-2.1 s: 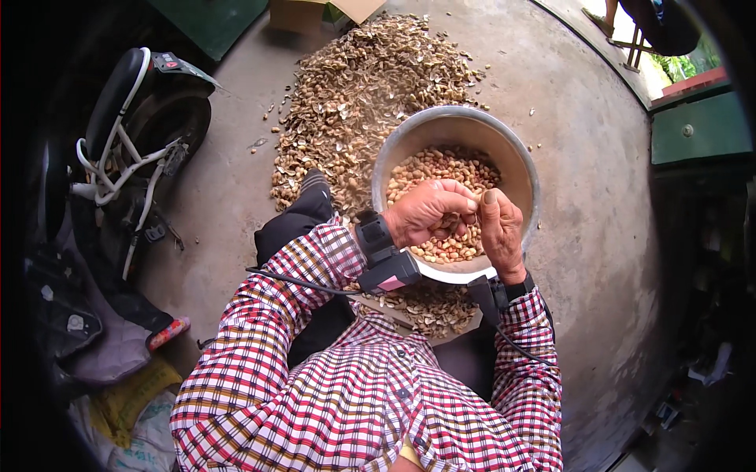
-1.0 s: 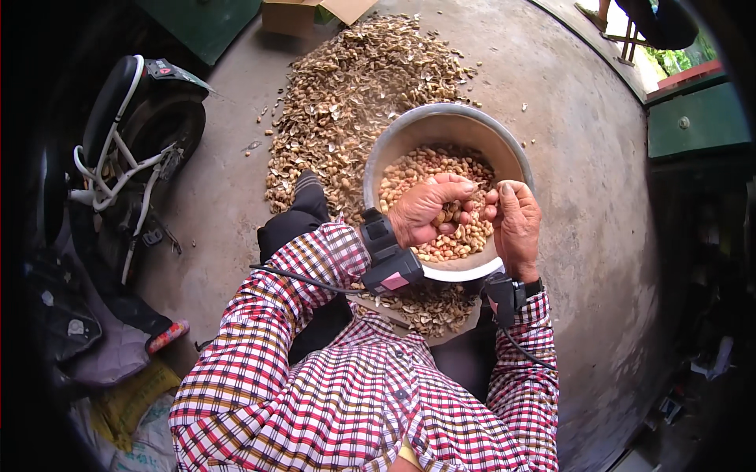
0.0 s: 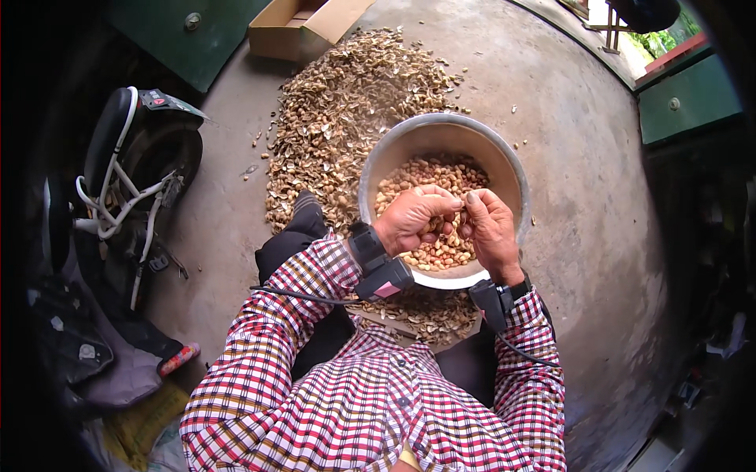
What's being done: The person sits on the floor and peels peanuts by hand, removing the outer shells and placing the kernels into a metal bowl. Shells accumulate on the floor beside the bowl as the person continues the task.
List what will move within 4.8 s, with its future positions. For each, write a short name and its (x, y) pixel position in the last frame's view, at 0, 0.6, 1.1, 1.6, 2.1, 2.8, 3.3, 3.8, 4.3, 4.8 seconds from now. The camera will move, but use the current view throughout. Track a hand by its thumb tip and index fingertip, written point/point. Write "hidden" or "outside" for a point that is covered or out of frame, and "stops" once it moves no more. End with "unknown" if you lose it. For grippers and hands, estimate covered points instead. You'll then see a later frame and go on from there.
handful of unshelled peanuts: (436, 223) (431, 225) (423, 213) (426, 218) (421, 216) (420, 219) (422, 218) (418, 215) (421, 226) (426, 226)
peanut pod: (464, 203) (463, 206) (451, 197) (447, 202) (448, 201) (444, 203) (446, 201) (452, 197) (447, 204) (445, 199)
left hand: (456, 199)/(451, 203) (453, 200)/(451, 200) (441, 191)/(436, 190) (442, 195)/(437, 194) (441, 195)/(435, 195) (440, 197)/(433, 197) (439, 197)/(434, 195) (436, 195)/(433, 190) (443, 206)/(441, 202) (445, 206)/(442, 201)
right hand: (474, 194)/(463, 204) (476, 188)/(472, 200) (460, 201)/(458, 198) (449, 205)/(450, 201) (454, 202)/(452, 203) (449, 205)/(446, 203) (450, 204)/(449, 207) (456, 195)/(451, 203) (453, 198)/(447, 210) (448, 199)/(449, 212)

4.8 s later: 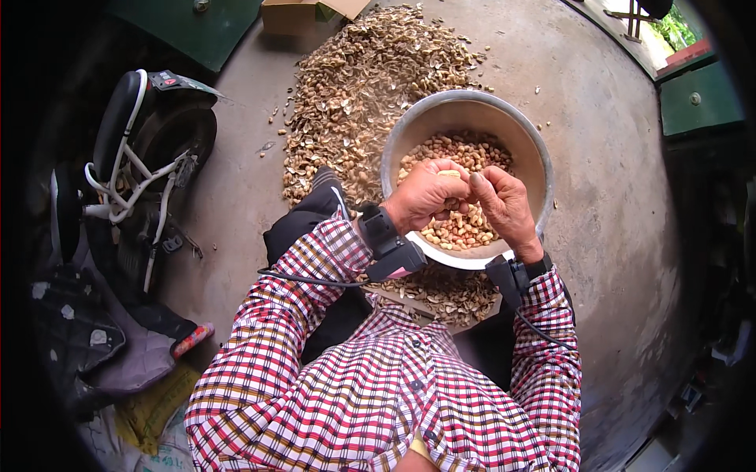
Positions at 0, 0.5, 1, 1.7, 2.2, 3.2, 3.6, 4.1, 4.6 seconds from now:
handful of unshelled peanuts: (450, 205) (462, 209) (469, 201) (459, 192) (349, 158) (402, 147) (429, 205) (463, 206) (443, 187)
peanut pod: (470, 178) (478, 182) (520, 188) (507, 200) hidden hidden hidden hidden hidden
left hand: (471, 185)/(467, 180) (478, 191)/(476, 184) (486, 181)/(481, 178) (480, 169)/(478, 170) (360, 118)/(364, 128) (417, 117)/(417, 123) (453, 165)/(456, 179) (479, 163)/(491, 191) (460, 142)/(475, 163)
right hand: (473, 179)/(474, 192) (484, 180)/(489, 194) (532, 171)/(519, 185) (500, 203)/(499, 198) (470, 239)/(470, 234) (521, 201)/(524, 193) (539, 222)/(541, 218) (527, 258)/(527, 247) (468, 200)/(462, 194)

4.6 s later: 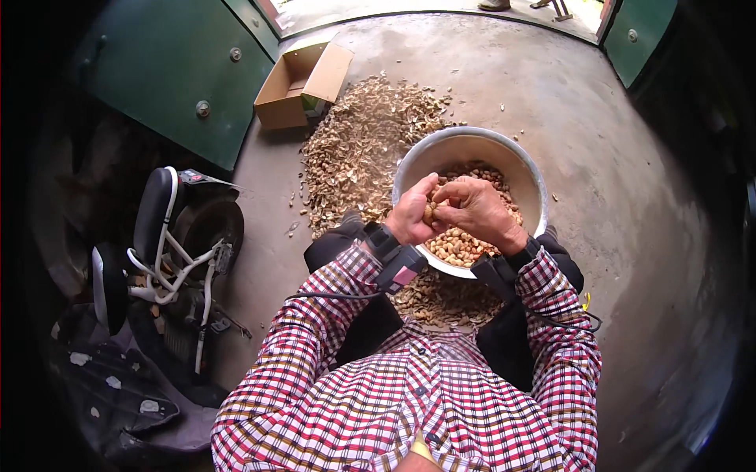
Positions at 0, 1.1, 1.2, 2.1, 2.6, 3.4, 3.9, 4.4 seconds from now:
handful of unshelled peanuts: (430, 210) (443, 208) (443, 209) (446, 211) hidden hidden hidden hidden
peanut pod: (433, 206) (467, 185) (466, 186) (466, 188) (462, 191) (469, 191) (464, 195) (465, 196)
left hand: (431, 170)/(448, 182) (458, 183)/(461, 185) (460, 187)/(461, 187) (461, 195)/(465, 190) (458, 195)/(464, 190) (466, 192)/(468, 195) stops
right hand: (443, 209)/(439, 206) (469, 179)/(469, 182) (470, 180)/(470, 183) (465, 190)/(470, 206) (465, 183)/(471, 204) (473, 177)/(465, 179) (468, 182)/(445, 178) (470, 183)/(442, 179)

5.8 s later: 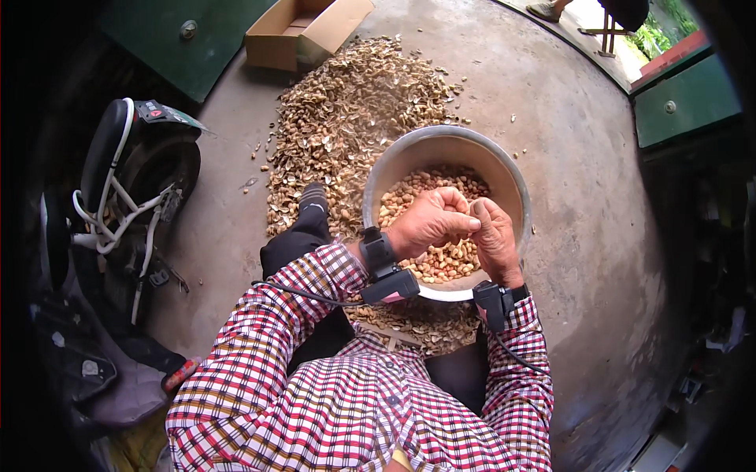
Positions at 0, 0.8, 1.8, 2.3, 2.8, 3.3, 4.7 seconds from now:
peanut pod: (475, 217) (469, 217) (490, 214) (469, 222) (472, 225) (418, 282) hidden
left hand: (474, 222)/(468, 213) (468, 223)/(468, 220) (461, 204)/(460, 205) (460, 213)/(463, 214) (462, 216)/(462, 217) (449, 191)/(452, 203) (464, 210)/(468, 225)
right hand: (479, 206)/(468, 217) (474, 210)/(472, 228) (504, 205)/(496, 207) (506, 209)/(488, 215) (487, 222)/(479, 218) (427, 284)/(428, 286) (480, 208)/(475, 213)

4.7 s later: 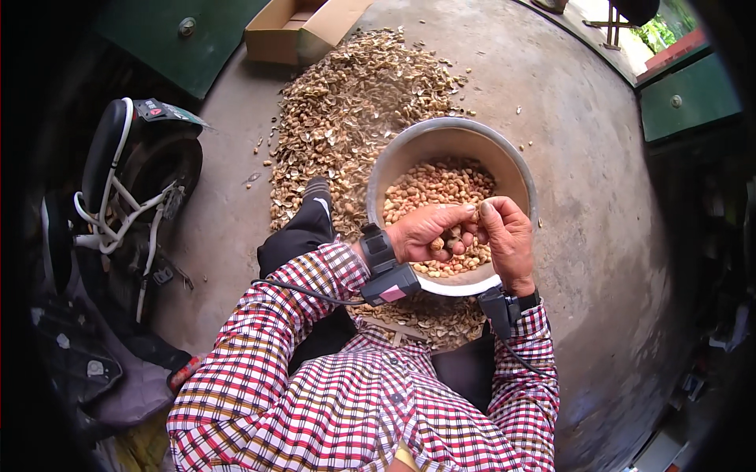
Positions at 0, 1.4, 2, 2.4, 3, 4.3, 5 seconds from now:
handful of unshelled peanuts: (448, 240) (447, 230) (443, 231) (441, 219) (445, 218) (446, 236) hidden
left hand: (471, 206)/(475, 222) (469, 203)/(471, 209) (465, 199)/(472, 208) (449, 181)/(459, 199) (451, 187)/(458, 199) (469, 220)/(475, 219) (469, 228)/(467, 231)
right hand: (487, 204)/(482, 209) (475, 215)/(480, 202) (483, 221)/(486, 213) (453, 276)/(456, 250) (471, 228)/(476, 217) (483, 218)/(479, 217) (477, 230)/(472, 218)

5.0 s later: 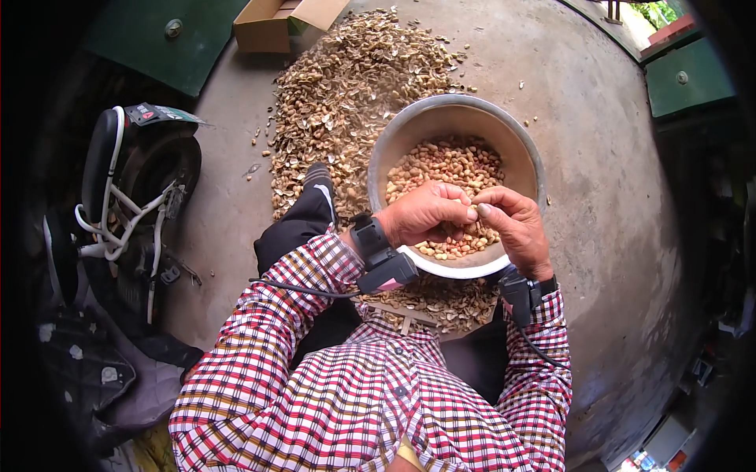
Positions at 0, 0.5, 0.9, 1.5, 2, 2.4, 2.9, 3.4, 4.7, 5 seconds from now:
handful of unshelled peanuts: hidden hidden hidden hidden hidden (455, 214) (445, 196) (433, 212) (437, 213) (440, 217)
peanut pod: (475, 209) (485, 213) (491, 191) (494, 192) (491, 198) (483, 190) (477, 181) (457, 186) (465, 193) (465, 202)
left hand: (473, 211)/(470, 214) (481, 216)/(485, 216) (493, 188)/(491, 190) (491, 194)/(488, 192) (488, 197)/(485, 197) (474, 184)/(477, 187) (454, 163)/(457, 167) (454, 181)/(455, 190) (460, 188)/(458, 184) (460, 199)/(461, 193)
right hand: (482, 212)/(476, 199) (460, 226)/(456, 183) (529, 181)/(492, 180) (505, 183)/(492, 197) (495, 185)/(490, 204) (488, 180)/(485, 198) (486, 174)/(481, 189) (468, 178)/(458, 174) (471, 195)/(468, 197) (472, 205)/(469, 203)

